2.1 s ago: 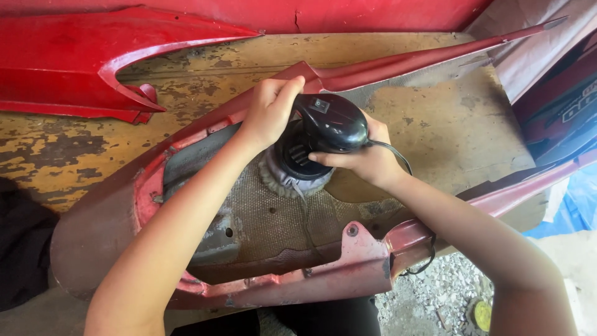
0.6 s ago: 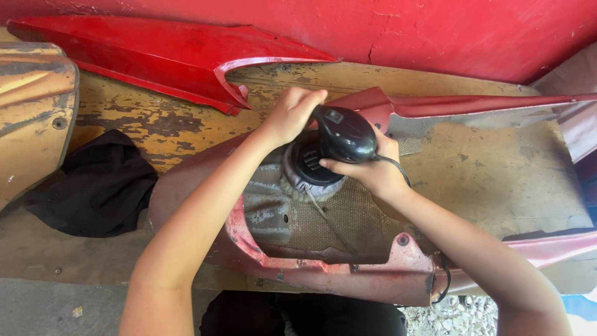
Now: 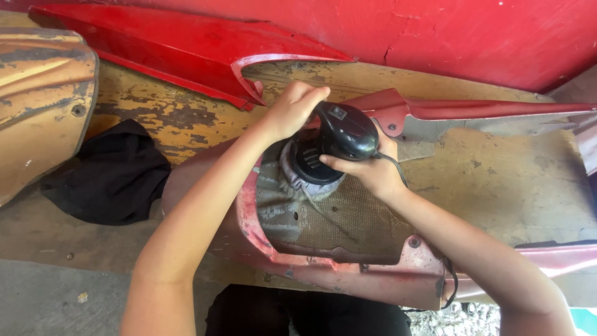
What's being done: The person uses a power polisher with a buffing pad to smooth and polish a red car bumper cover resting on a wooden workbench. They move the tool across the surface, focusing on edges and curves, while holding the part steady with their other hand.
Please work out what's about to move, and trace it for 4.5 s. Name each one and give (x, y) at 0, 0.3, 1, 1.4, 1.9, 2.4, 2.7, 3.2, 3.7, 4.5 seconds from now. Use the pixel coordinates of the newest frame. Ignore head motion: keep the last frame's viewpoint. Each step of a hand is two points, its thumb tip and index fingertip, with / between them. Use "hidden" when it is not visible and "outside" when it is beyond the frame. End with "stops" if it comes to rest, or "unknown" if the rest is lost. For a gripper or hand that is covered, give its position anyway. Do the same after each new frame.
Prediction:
black power polisher with buffing pad: (331, 147) (331, 163) (299, 168) (302, 188) (314, 216) (333, 223) (355, 236) (377, 233) (400, 224) outside
left hand: (327, 91)/(311, 112) (323, 108)/(312, 131) (271, 117)/(274, 142) (279, 138)/(271, 168) (285, 176)/(274, 209) (307, 190)/(302, 217) (325, 208)/(323, 231) (343, 203)/(340, 231) (366, 194)/(360, 222) (457, 295)/(439, 308)
right hand: (326, 162)/(341, 126) (326, 180)/(339, 135) (294, 192)/(301, 145) (300, 214)/(300, 163) (312, 245)/(309, 198) (335, 253)/(327, 203) (360, 264)/(350, 213) (386, 260)/(372, 216) (407, 256)/(395, 210) outside/(483, 315)

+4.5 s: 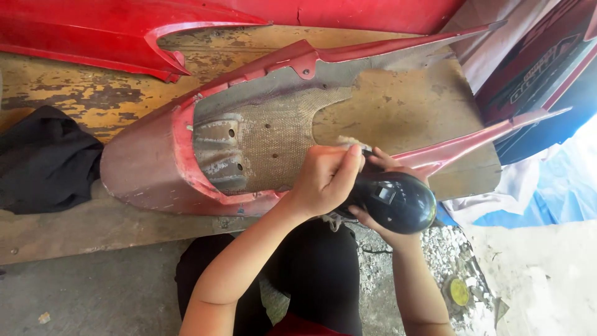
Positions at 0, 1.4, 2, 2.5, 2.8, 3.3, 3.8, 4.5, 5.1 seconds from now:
black power polisher with buffing pad: (385, 194) (391, 202) (380, 205) (383, 205) (363, 201) (337, 191) (331, 194) (322, 200) (313, 211)
left hand: (355, 147)/(351, 171) (369, 173)/(363, 190) (355, 175)/(347, 194) (361, 174)/(352, 193) (333, 161)/(326, 185) (302, 153)/(302, 179) (289, 166)/(289, 188) (275, 167)/(277, 190) (268, 176)/(272, 202)
right hand: (354, 207)/(384, 170) (363, 211)/(409, 185) (350, 213)/(394, 185) (357, 217)/(395, 181) (336, 215)/(381, 182) (316, 206)/(355, 168) (321, 206)/(350, 177) (326, 196)/(343, 175) (335, 209)/(333, 192)

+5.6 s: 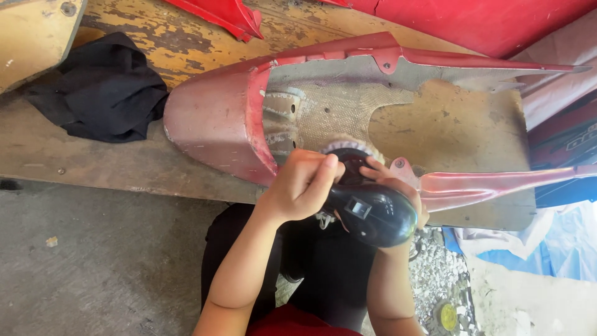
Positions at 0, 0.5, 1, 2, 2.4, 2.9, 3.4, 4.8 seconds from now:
black power polisher with buffing pad: (364, 199) (345, 184) (324, 181) (304, 175) (327, 188) (331, 194) (331, 194) (288, 184)
left hand: (334, 157)/(326, 183) (304, 144)/(301, 173) (278, 142)/(276, 170) (256, 144)/(254, 170) (284, 157)/(278, 180) (291, 162)/(280, 186) (286, 162)/(277, 185) (229, 151)/(231, 180)
right hand: (382, 192)/(387, 178) (342, 196)/(363, 170) (324, 185)/(343, 165) (309, 178)/(324, 156) (353, 177)/(345, 169) (385, 188)/(357, 177) (369, 189)/(354, 173) (297, 175)/(311, 158)

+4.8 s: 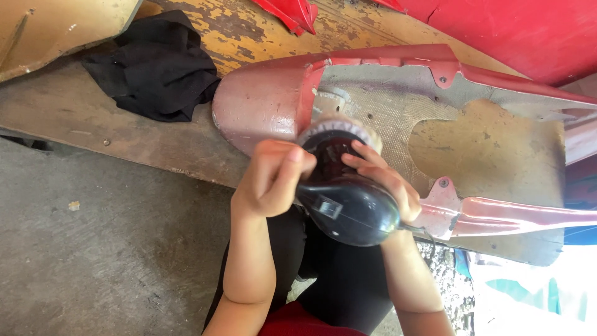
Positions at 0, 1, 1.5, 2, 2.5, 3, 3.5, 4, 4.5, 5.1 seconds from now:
black power polisher with buffing pad: (343, 189) (316, 179) (309, 171) (308, 171) (303, 168) (273, 154) (255, 142) (243, 121) (256, 119) (233, 118)
left hand: (295, 148)/(287, 177) (260, 146)/(255, 172) (253, 146)/(261, 170) (260, 149)/(260, 176) (245, 139)/(255, 168) (194, 128)/(225, 157) (167, 120)/(210, 141) (151, 97)/(204, 119) (174, 95)/(219, 114) (138, 90)/(188, 109)
right hand: (351, 182)/(365, 167) (330, 172)/(343, 154) (325, 166)/(335, 147) (333, 165)/(334, 149) (317, 158)/(325, 144) (274, 152)/(281, 127) (254, 150)/(255, 116) (241, 132)/(243, 79) (255, 128)/(255, 76) (244, 133)/(239, 72)

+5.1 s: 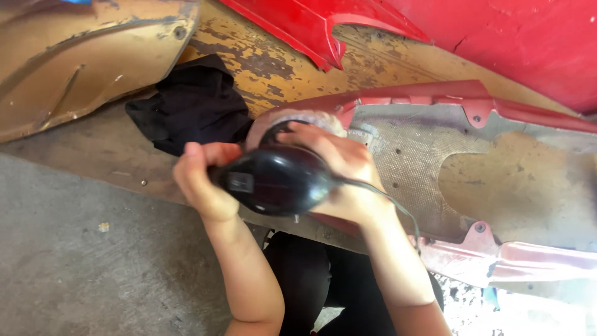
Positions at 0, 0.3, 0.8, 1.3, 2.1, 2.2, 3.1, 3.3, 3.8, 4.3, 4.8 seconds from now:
black power polisher with buffing pad: (280, 172) (255, 171) (248, 150) (260, 138) (253, 140) (257, 150) (350, 121) (348, 89) (345, 92) (338, 77) (355, 70)
left hand: (195, 147)/(234, 159) (153, 153)/(194, 161) (152, 129)/(178, 131) (164, 104)/(195, 115) (162, 106)/(180, 108) (165, 117)/(182, 117) (290, 55)/(307, 92) (287, 14)/(305, 56) (270, 16)/(291, 47) (267, 7)/(286, 51) outside/(317, 31)
right hand: (290, 187)/(292, 134) (258, 199)/(262, 137) (261, 179)/(265, 111) (269, 171)/(282, 97) (262, 171)/(268, 110) (270, 187)/(273, 119) (346, 138)/(366, 78) (347, 106)/(366, 41) (346, 110)/(361, 44) (336, 92)/(348, 33) (354, 79)/(368, 32)

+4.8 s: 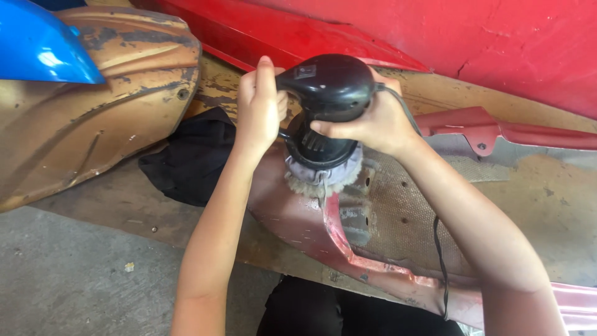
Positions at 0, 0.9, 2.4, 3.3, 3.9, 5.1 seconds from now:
black power polisher with buffing pad: (324, 116) (275, 118) (257, 144) (262, 180) (331, 227) (424, 308)
left hand: (266, 58)/(285, 84) (201, 65)/(223, 97) (177, 95)/(205, 117) (175, 146)/(207, 153) (251, 189)/(272, 213) (360, 265)/(362, 278)
right hand: (318, 129)/(328, 81) (264, 135)/(263, 76) (246, 167)/(245, 104) (260, 209)/(265, 142) (341, 265)/(348, 200) outside/(444, 291)

